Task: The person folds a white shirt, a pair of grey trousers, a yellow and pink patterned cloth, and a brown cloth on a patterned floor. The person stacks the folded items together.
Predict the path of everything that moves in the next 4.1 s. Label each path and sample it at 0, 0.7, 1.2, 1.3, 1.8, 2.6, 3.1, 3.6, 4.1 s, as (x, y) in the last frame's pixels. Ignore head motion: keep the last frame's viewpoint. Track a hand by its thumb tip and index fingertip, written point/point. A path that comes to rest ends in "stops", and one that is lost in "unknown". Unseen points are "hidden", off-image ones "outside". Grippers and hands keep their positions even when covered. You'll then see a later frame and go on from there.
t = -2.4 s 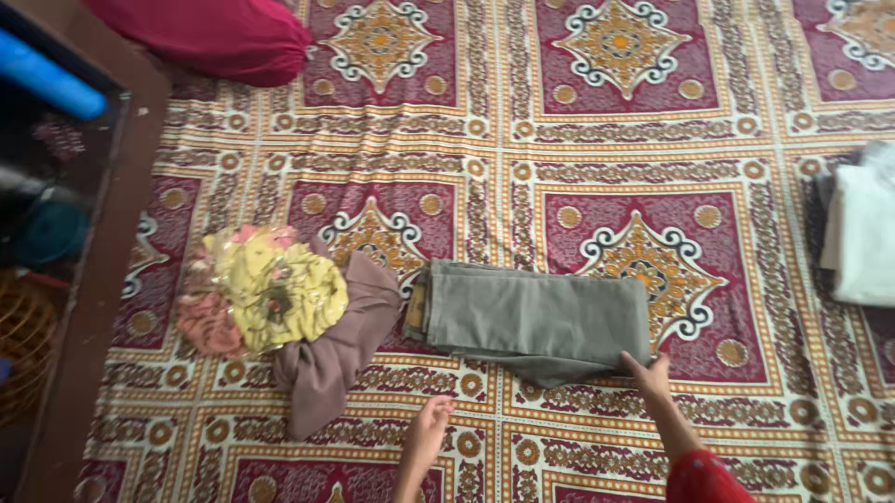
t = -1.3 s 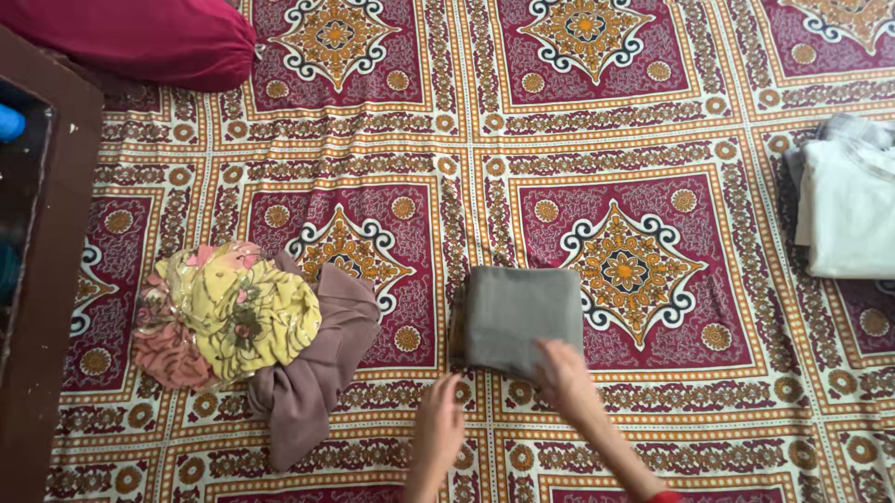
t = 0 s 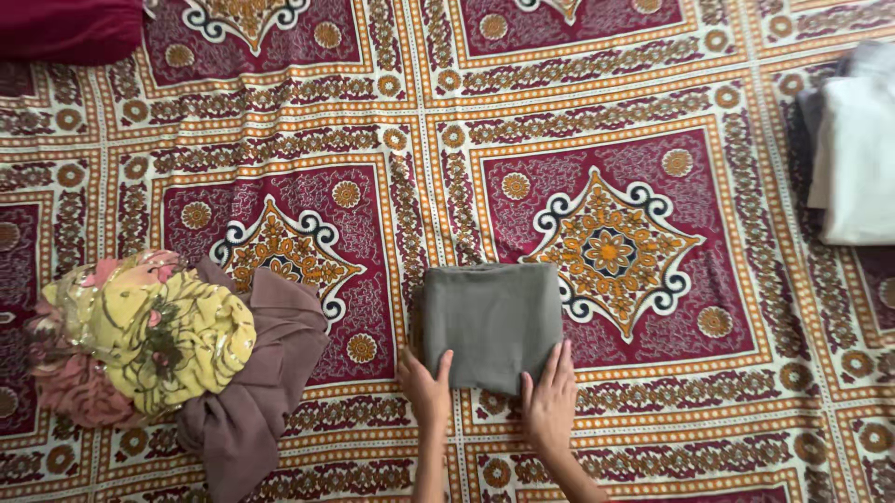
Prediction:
grey trousers: (492, 327) (571, 412) (736, 442) (764, 439) (846, 439) outside outside stops
left hand: (452, 349)/(405, 345) (542, 471)/(523, 444) outside/(707, 479) outside/(745, 485) outside/(829, 487) outside (821, 291)/(788, 275) outside/(633, 496) outside
right hand: (526, 369)/(561, 341) (668, 473)/(654, 435) outside/(851, 487) outside/(877, 500) outside outside outside outside/(881, 397) outside/(665, 479)

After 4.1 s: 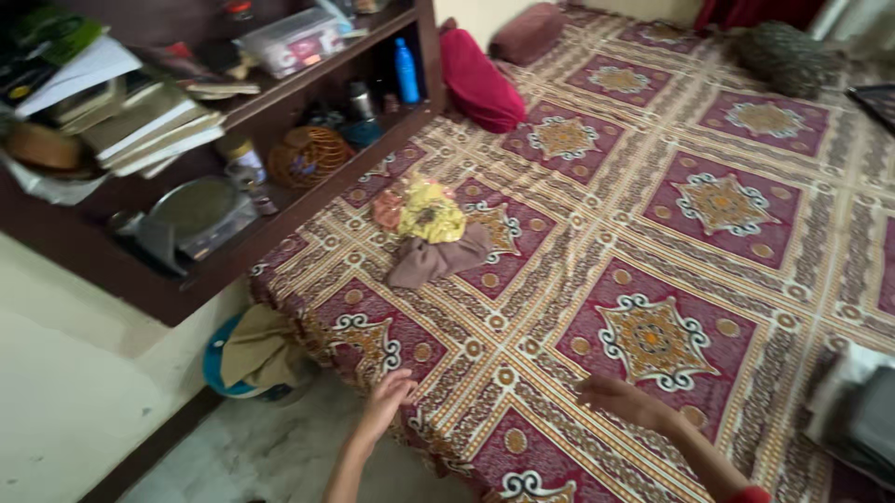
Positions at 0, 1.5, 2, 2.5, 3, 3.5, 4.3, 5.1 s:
yellow and pink patterned cloth: (420, 211) (420, 211) (430, 198) (417, 182) (453, 236) (526, 372) (661, 433) (726, 280)
left hand: (406, 379)/(412, 371) (393, 221)/(380, 214) (385, 230)/(387, 232) (392, 242)/(395, 243) (461, 254)/(470, 236) (575, 349)/(595, 346) (575, 402)/(588, 394) (596, 261)/(592, 262)
right hand: (588, 398)/(578, 389) (457, 236)/(459, 232) (443, 241)/(452, 233) (461, 210)/(463, 207) (507, 253)/(510, 244) (583, 400)/(644, 355) (825, 423)/(804, 406) outside/(873, 363)

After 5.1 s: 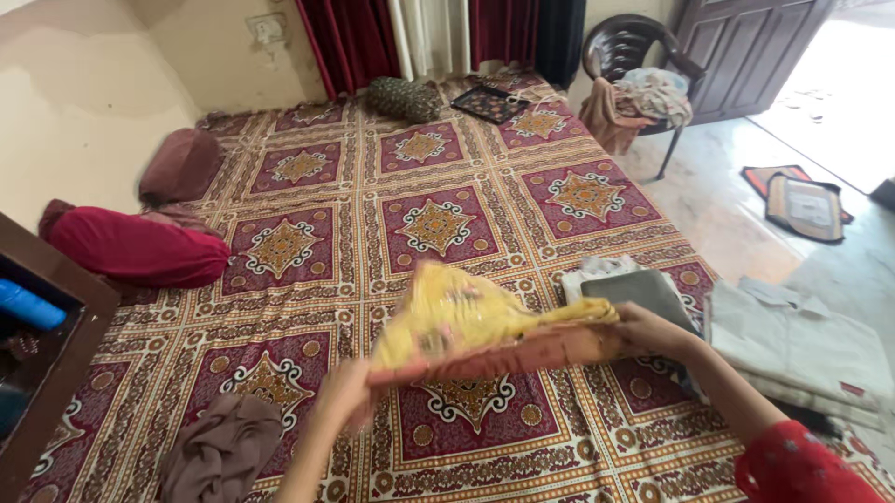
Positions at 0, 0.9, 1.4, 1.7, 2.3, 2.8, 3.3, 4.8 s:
yellow and pink patterned cloth: (475, 333) (460, 293) (478, 408) (481, 411) (476, 410) (479, 419) (479, 423) (589, 460)
left hand: (375, 383)/(374, 384) (380, 341)/(382, 322) (393, 490)/(406, 484) (390, 462)/(400, 460) (401, 404)/(383, 380) (400, 452)/(393, 443) (476, 442)/(467, 388) (530, 389)/(540, 388)
right hand: (603, 330)/(587, 332) (589, 280)/(582, 274) (596, 420)/(588, 415) (586, 394)/(577, 396) (555, 387)/(569, 379) (561, 398)/(574, 423) (543, 392)/(534, 403) (679, 418)/(662, 406)

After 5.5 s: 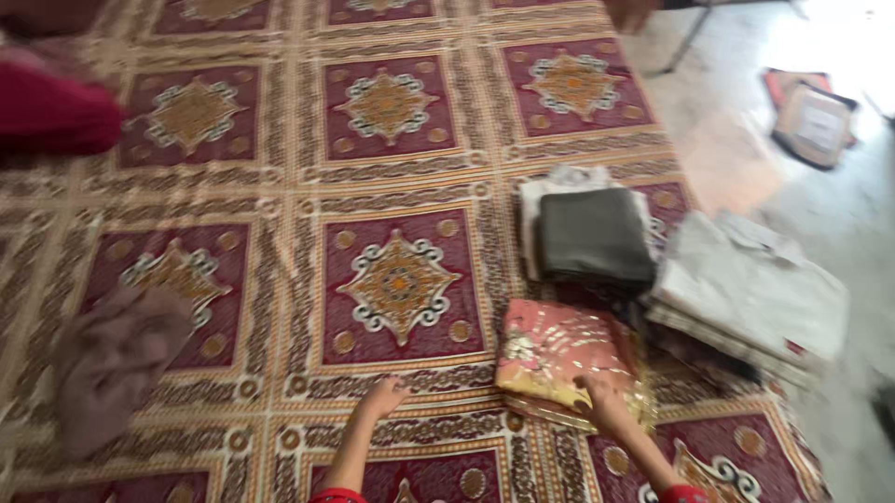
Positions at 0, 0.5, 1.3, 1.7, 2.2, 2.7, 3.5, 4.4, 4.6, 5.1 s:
yellow and pink patterned cloth: (571, 361) (554, 349) stops
brown cloth: (119, 363) (119, 363) (119, 363) (126, 319) (49, 322) (131, 341) (270, 357) (267, 347) (248, 363) (313, 359)
left hand: (412, 389)/(404, 386) (275, 443)/(263, 427) (69, 428)/(30, 407) (96, 419)/(79, 403) (100, 385)/(35, 369) (168, 332)/(149, 305) (308, 319)/(317, 313) (271, 294)/(283, 284) (319, 296)/(320, 288) (275, 304)/(285, 299)
right hand: (572, 399)/(572, 375) (454, 396)/(450, 380) (166, 353)/(152, 326) (147, 356)/(121, 347) (82, 342)/(82, 334) (188, 309)/(189, 304) (425, 288)/(426, 283) (320, 324)/(335, 301) (302, 339)/(301, 326) (369, 321)/(357, 264)

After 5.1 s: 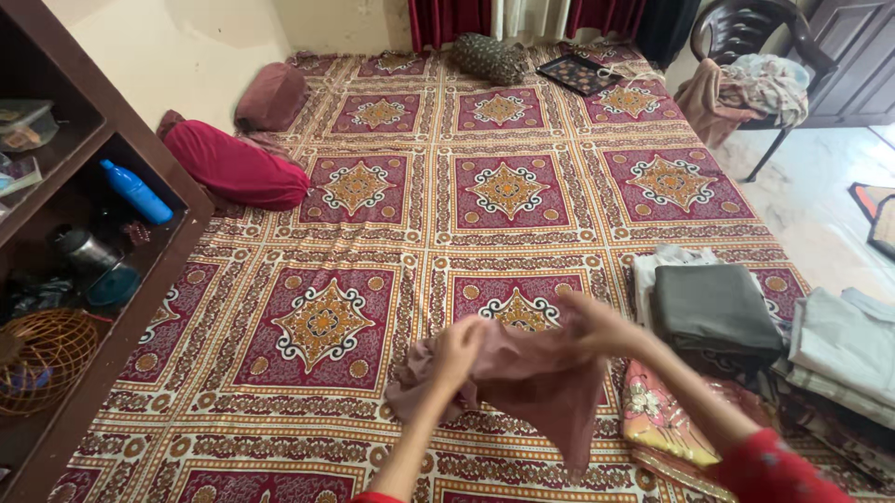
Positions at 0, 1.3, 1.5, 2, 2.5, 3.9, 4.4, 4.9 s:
brown cloth: (510, 380) (525, 387) (499, 394) (517, 404) (524, 412) (524, 412) (528, 416) (535, 415)
left hand: (487, 325)/(492, 323) (426, 346)/(438, 346) (359, 329)/(367, 335) (494, 297)/(508, 290) (491, 283)/(505, 286) (504, 315)/(504, 288) (528, 318)/(525, 300) (542, 301)/(546, 299)
right hand: (566, 347)/(554, 296) (612, 316)/(597, 306) (595, 358)/(573, 346) (543, 323)/(528, 325) (558, 315)/(543, 292) (548, 323)/(541, 313) (543, 317)/(540, 310) (572, 298)/(569, 296)

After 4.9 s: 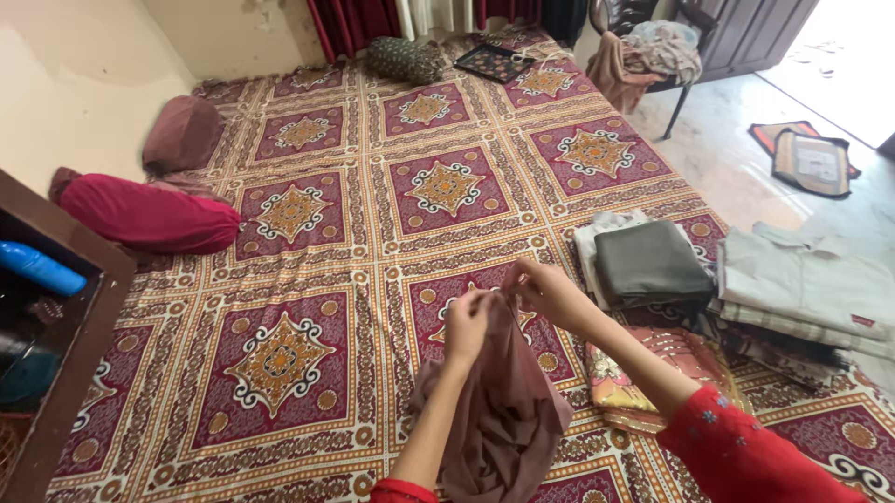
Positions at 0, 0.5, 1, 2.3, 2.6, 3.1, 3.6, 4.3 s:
brown cloth: (499, 408) (500, 405) (501, 398) (490, 375) (463, 356) (477, 361) (480, 345) (487, 350)
left hand: (490, 295)/(494, 293) (493, 293)/(499, 285) (470, 319)/(480, 306) (457, 350)/(461, 367) (402, 331)/(387, 331) (429, 341)/(424, 333) (405, 328)/(403, 316) (467, 327)/(468, 318)
right hand: (516, 287)/(512, 286) (514, 297)/(505, 292) (504, 276)/(497, 272) (525, 250)/(517, 240) (537, 247)/(530, 237) (537, 258)/(530, 249) (601, 233)/(595, 226) (514, 280)/(503, 269)

